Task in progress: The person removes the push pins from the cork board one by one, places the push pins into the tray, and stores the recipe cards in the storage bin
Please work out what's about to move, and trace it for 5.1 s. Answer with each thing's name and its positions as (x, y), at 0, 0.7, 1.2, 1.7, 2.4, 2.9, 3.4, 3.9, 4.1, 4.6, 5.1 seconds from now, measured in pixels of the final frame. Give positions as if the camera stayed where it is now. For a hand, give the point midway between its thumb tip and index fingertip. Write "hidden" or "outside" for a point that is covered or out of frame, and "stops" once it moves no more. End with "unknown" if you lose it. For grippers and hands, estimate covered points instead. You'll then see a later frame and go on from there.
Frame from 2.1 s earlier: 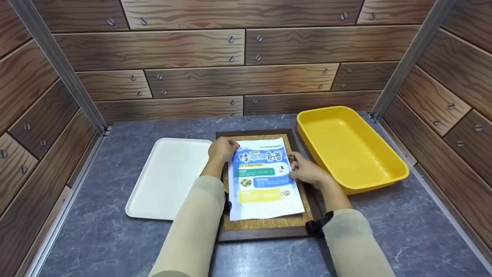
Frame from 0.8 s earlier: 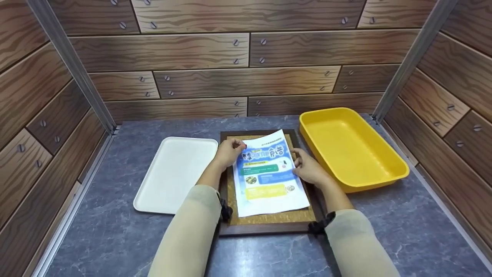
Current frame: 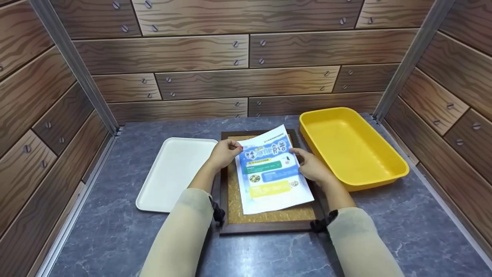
red push pin: (241, 148) (226, 150) (211, 154) (202, 158) (195, 165) (191, 170) stops
colorful printed recipe card: (271, 170) (279, 161) (294, 155) (314, 158) (332, 155) (343, 152) (346, 147) (345, 150) stops
left hand: (249, 153) (233, 155) (221, 157) (211, 163) (204, 170) (201, 174) (200, 177) (201, 177) (201, 177) (200, 177) (197, 174)
right hand: (301, 163) (309, 154) (325, 149) (342, 150) (359, 153) (369, 152) (373, 148) (369, 151) (369, 151) (373, 147) (353, 140)

